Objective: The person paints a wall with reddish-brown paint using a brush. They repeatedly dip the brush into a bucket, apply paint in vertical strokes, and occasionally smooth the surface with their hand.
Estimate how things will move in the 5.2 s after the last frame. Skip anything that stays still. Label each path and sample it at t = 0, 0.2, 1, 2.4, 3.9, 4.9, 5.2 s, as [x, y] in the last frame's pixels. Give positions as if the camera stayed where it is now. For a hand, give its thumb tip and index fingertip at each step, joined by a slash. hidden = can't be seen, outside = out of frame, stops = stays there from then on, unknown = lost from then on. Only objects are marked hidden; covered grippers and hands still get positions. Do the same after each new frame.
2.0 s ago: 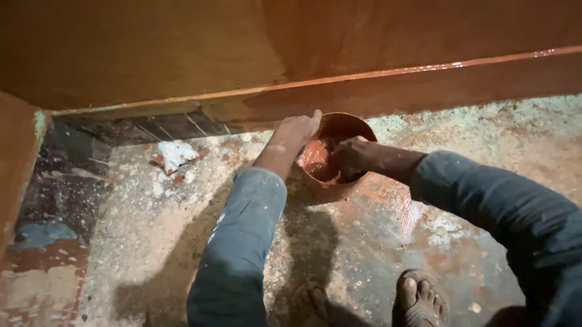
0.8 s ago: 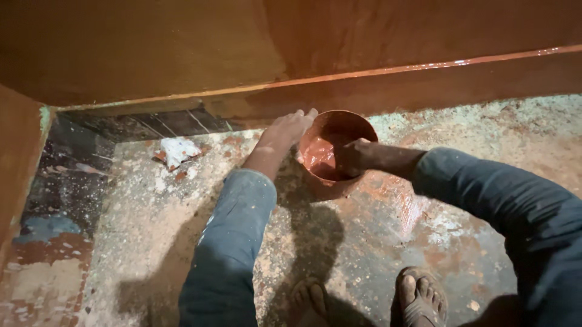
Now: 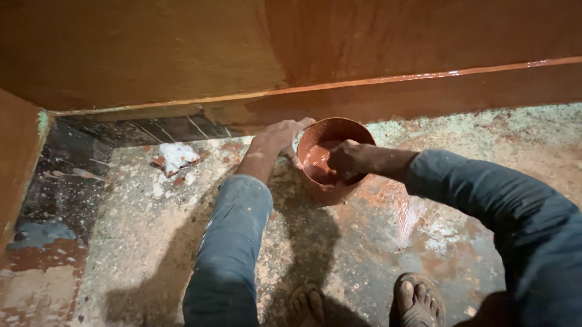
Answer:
paint-covered flat paintbrush: [324, 167] [322, 169] [315, 169] [318, 164] [364, 145] [352, 74] outside
left hand: [299, 141]/[310, 122] [292, 164]/[310, 123] [307, 137]/[310, 124] [302, 160]/[311, 128] [312, 117]/[303, 130] [278, 137]/[273, 111] [257, 92]/[235, 36]
right hand: [336, 180]/[333, 172] [334, 179]/[325, 164] [320, 181]/[316, 167] [326, 161]/[324, 156] [387, 150]/[396, 147] [368, 93]/[381, 88] [319, 16]/[337, 12]

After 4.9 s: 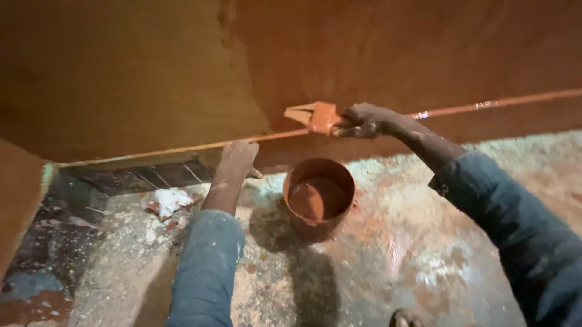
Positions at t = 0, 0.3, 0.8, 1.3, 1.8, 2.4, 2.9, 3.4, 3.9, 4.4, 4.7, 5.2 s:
paint-covered flat paintbrush: [321, 118] [266, 53] outside [280, 148] [235, 8] [262, 122] [288, 127] [434, 121] [285, 136] [325, 124] [416, 117] [527, 106]
left hand: [258, 177]/[253, 153] [236, 138]/[214, 92] [237, 89]/[229, 55] [223, 141]/[211, 110] [244, 131]/[232, 115] [231, 155]/[223, 154] [226, 159]/[218, 149] [277, 150]/[292, 119] [227, 140]/[252, 108] [255, 145]/[276, 121] [285, 148]/[307, 119] [302, 135]/[322, 113]
right hand: [336, 134]/[348, 128] [282, 75]/[299, 71] [244, 3]/[254, 0] [276, 156]/[272, 155] [248, 41]/[262, 33] [270, 146]/[271, 138] [301, 144]/[301, 136] [413, 139]/[421, 140] [291, 163]/[289, 149] [336, 133]/[334, 126] [419, 124]/[418, 124] [517, 113]/[525, 115]

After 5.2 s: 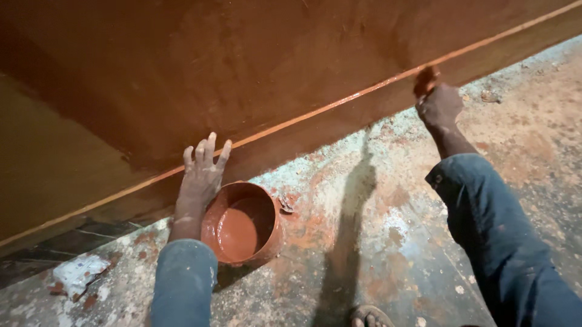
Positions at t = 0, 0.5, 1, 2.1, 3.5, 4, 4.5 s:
paint-covered flat paintbrush: [426, 82] [340, 114] [262, 147] [253, 158] [241, 170] [234, 228] [232, 232]
left hand: [214, 168]/[228, 140] [209, 162]/[225, 134] [204, 169]/[211, 133] [188, 182]/[195, 142] [207, 237]/[194, 165] [205, 273]/[205, 189] [196, 275]/[194, 199]
right hand: [419, 90]/[427, 90] [342, 119]/[339, 122] [274, 150]/[281, 152] [261, 164]/[261, 168] [263, 165]/[253, 161] [253, 224]/[243, 219] [236, 226]/[224, 211]

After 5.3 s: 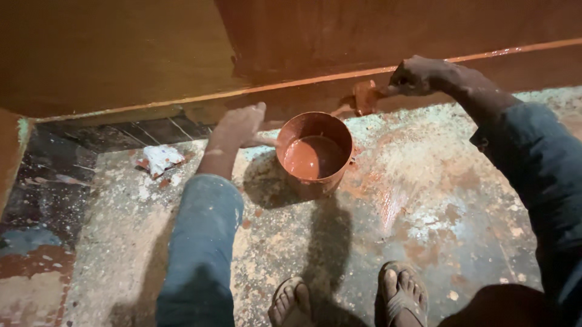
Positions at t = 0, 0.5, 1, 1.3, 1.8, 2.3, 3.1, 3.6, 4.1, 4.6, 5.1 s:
paint-covered flat paintbrush: [366, 97] [294, 70] outside [254, 4] [268, 106] [386, 79] [272, 102] [351, 59] [471, 57] [274, 102] [365, 53]
left hand: [278, 148]/[257, 112] [243, 104]/[214, 62] [252, 99]/[226, 53] [248, 91]/[218, 49] [256, 99]/[230, 62] [268, 105]/[248, 67] [250, 110]/[251, 64] [260, 119]/[267, 58] [269, 115]/[293, 56] [264, 145]/[259, 66] [289, 111]/[272, 38]
right hand: [391, 94]/[403, 92] [313, 70]/[320, 68] [279, 18]/outside [287, 45]/[288, 37] [280, 117]/[280, 116] [390, 81]/[394, 88] [280, 115]/[287, 117] [363, 73]/[368, 85] [433, 65]/[438, 77] [292, 122]/[297, 110] [379, 81]/[390, 78]

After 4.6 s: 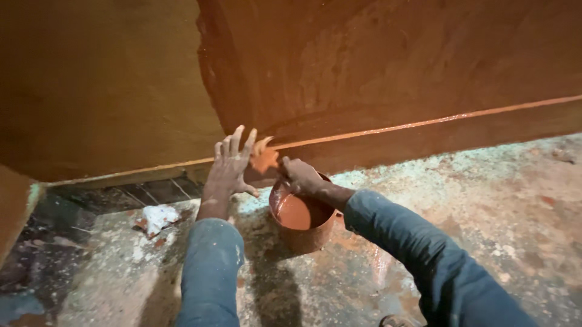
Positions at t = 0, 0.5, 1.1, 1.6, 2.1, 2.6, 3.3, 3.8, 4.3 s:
paint-covered flat paintbrush: [265, 159] [344, 116] [357, 115] [299, 165] [306, 210] [286, 216] outside [245, 129] outside
left hand: [255, 199]/[251, 130] [279, 167]/[263, 108] [288, 177]/[274, 109] [276, 200]/[271, 133] [282, 210]/[278, 145] [259, 140]/[235, 98] [166, 44]/[136, 43] [169, 49]/[134, 40] [179, 49]/[152, 38]
right hand: [282, 176]/[286, 166] [358, 138]/[367, 136] [351, 133]/[358, 138] [317, 167]/[322, 162] [314, 207]/[317, 198] [288, 216]/[289, 214] outside [257, 137]/[256, 137] outside

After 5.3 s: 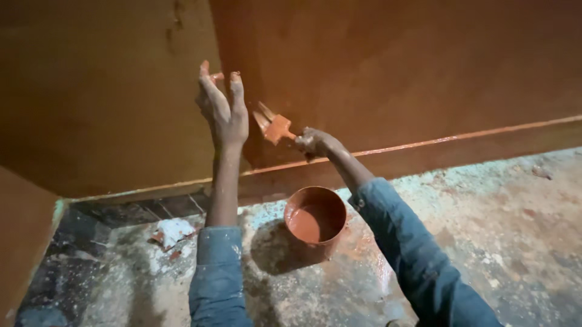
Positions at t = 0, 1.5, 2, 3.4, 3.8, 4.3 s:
paint-covered flat paintbrush: [276, 128] [283, 138] [337, 120] [316, 125] [450, 122] [321, 132]
left hand: [237, 78]/[205, 64] [321, 52]/[284, 30] [364, 68]/[342, 45] [361, 64]/[349, 49] [394, 96]/[383, 87] [375, 89]/[365, 80]
right hand: [295, 150]/[298, 151] [280, 147]/[286, 155] [343, 128]/[343, 136] [310, 139]/[317, 146] [421, 125]/[421, 131] [321, 140]/[322, 140]

